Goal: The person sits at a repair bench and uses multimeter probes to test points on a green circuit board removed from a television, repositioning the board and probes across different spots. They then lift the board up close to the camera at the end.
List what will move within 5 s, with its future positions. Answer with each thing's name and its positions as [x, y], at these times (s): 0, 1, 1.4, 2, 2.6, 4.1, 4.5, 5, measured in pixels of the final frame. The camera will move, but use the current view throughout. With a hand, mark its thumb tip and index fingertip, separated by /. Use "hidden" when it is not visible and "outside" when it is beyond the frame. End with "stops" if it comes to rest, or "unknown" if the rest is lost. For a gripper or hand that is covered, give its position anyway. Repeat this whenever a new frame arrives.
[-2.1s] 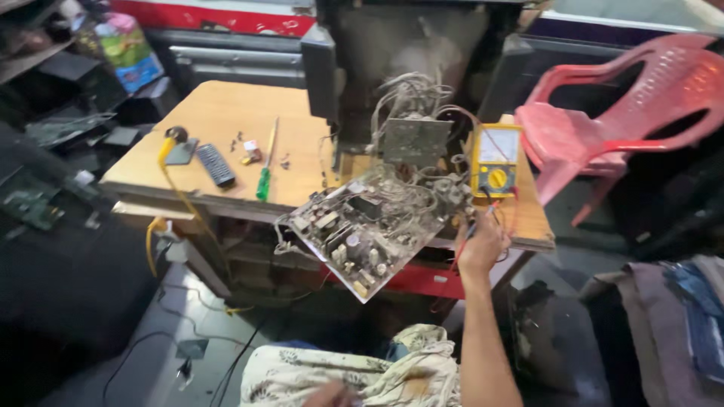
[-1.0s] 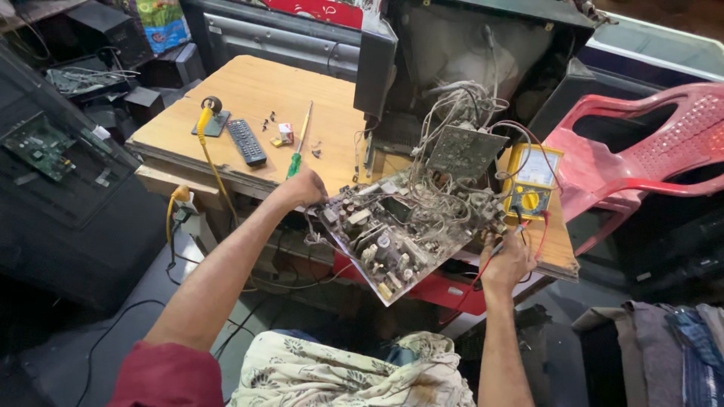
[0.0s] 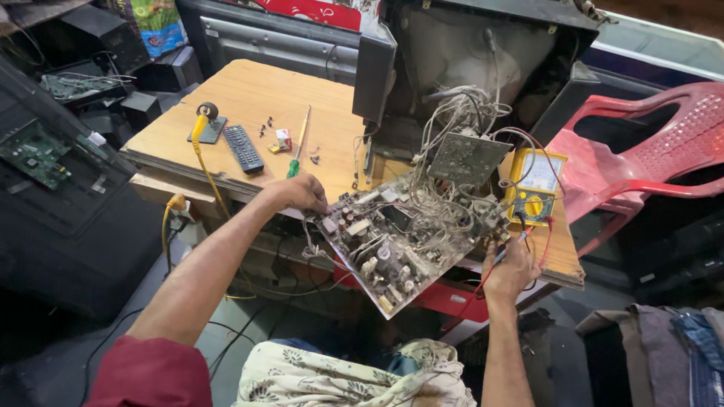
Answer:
large green TV circuit board: [396, 241] [401, 238] [402, 236] [391, 242] [384, 243] [412, 243] [420, 241] [421, 242]
multimeter probe with red lead: [502, 253] [506, 253] [506, 253] [497, 256] [492, 257] [519, 257] [526, 256] [527, 256]
left hand: [328, 213]/[324, 209] [334, 210]/[324, 204] [337, 215]/[333, 208] [328, 213]/[317, 205] [322, 208]/[308, 205] [353, 209]/[338, 205] [355, 208]/[344, 201] [356, 207]/[346, 198]
right hand: [493, 245]/[504, 241] [491, 247]/[505, 239] [493, 245]/[509, 237] [486, 249]/[499, 241] [482, 249]/[497, 239] [506, 249]/[515, 234] [511, 248]/[521, 232] [512, 248]/[521, 231]

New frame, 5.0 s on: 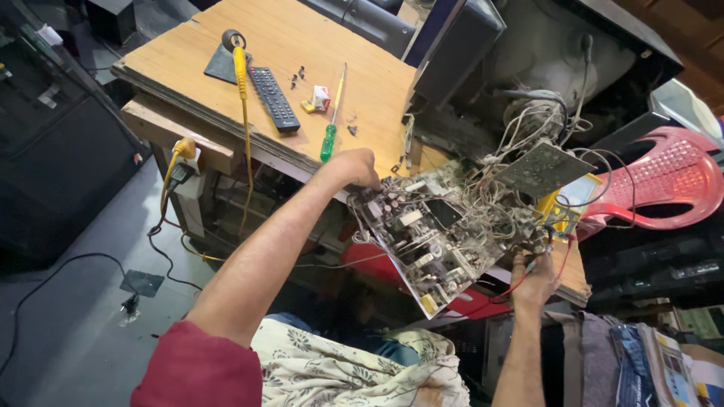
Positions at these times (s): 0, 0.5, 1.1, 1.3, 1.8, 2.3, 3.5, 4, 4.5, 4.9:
large green TV circuit board: [439, 236] [431, 237] [426, 235] [424, 236] [429, 236] [431, 237] [425, 236] stops
left hand: [377, 188]/[365, 175] [378, 190]/[356, 180] [374, 190]/[355, 184] [373, 191]/[355, 184] [376, 192]/[358, 185] [376, 193]/[357, 183] [361, 196]/[361, 188] [363, 197]/[360, 188] stops

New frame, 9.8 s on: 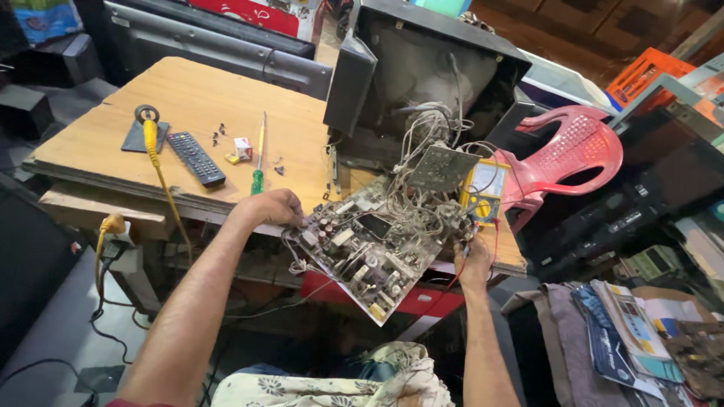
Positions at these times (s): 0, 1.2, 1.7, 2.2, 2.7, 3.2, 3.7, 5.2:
left hand: [308, 227]/[305, 221] [309, 227]/[303, 221] [306, 227]/[301, 220] [300, 226]/[295, 219] [278, 213]/[276, 211] [269, 234]/[269, 226] [273, 233]/[274, 225] [274, 242]/[280, 230]

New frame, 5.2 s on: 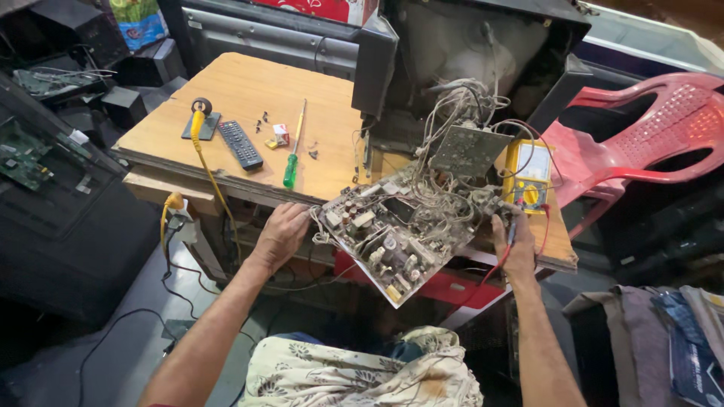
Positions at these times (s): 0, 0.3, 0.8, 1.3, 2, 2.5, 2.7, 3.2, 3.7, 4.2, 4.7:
large green TV circuit board: [397, 233] [398, 234] [394, 243] [396, 257] [385, 258] [394, 256] [384, 263] [369, 274] [376, 251] [412, 228] [435, 234]
multimeter probe with red lead: [511, 231] [513, 234] [515, 244] [531, 253] [530, 248] [522, 254] [519, 254] [505, 267] [540, 243] [546, 196] [581, 191]
left hand: [307, 222]/[313, 211] [307, 222]/[313, 210] [301, 239]/[307, 220] [297, 249]/[301, 232] [272, 234]/[276, 220] [278, 240]/[278, 230] [271, 250]/[269, 237] [265, 268]/[257, 241] [274, 232]/[277, 224] [308, 241]/[307, 237] [331, 251]/[330, 248]
right hand: [495, 219]/[504, 206] [497, 221]/[503, 209] [497, 232]/[503, 216] [507, 237]/[517, 218] [507, 232]/[510, 222] [505, 235]/[502, 225] [503, 237]/[501, 227] [487, 252]/[488, 240] [513, 223]/[520, 217] [510, 182]/[539, 189] [540, 178]/[565, 192]

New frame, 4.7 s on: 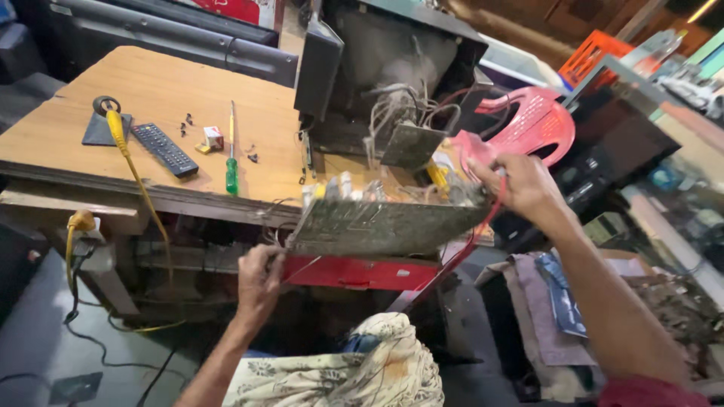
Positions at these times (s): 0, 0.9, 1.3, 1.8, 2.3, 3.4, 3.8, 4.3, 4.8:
large green TV circuit board: [388, 225] [362, 228] [356, 228] [341, 237] [367, 241] [364, 228] [370, 231] [389, 235] [384, 232]
multimeter probe with red lead: [501, 175] [424, 175] [474, 202] [428, 316] [438, 318] [436, 314] [455, 314] [481, 313] [474, 305]
left hand: [283, 256]/[282, 253] [273, 273]/[275, 274] [269, 269]/[272, 273] [251, 286]/[252, 287] [280, 291]/[282, 292] [277, 273]/[279, 274] [281, 285]/[281, 288] [307, 299]/[307, 303] [306, 305]/[308, 308]
right hand: [472, 167]/[488, 178] [398, 180]/[405, 166] [461, 184]/[456, 185] [416, 306]/[413, 307] [426, 305]/[421, 303] [423, 299]/[416, 303] [443, 293]/[434, 296] [467, 294]/[460, 294] [461, 284]/[455, 286]

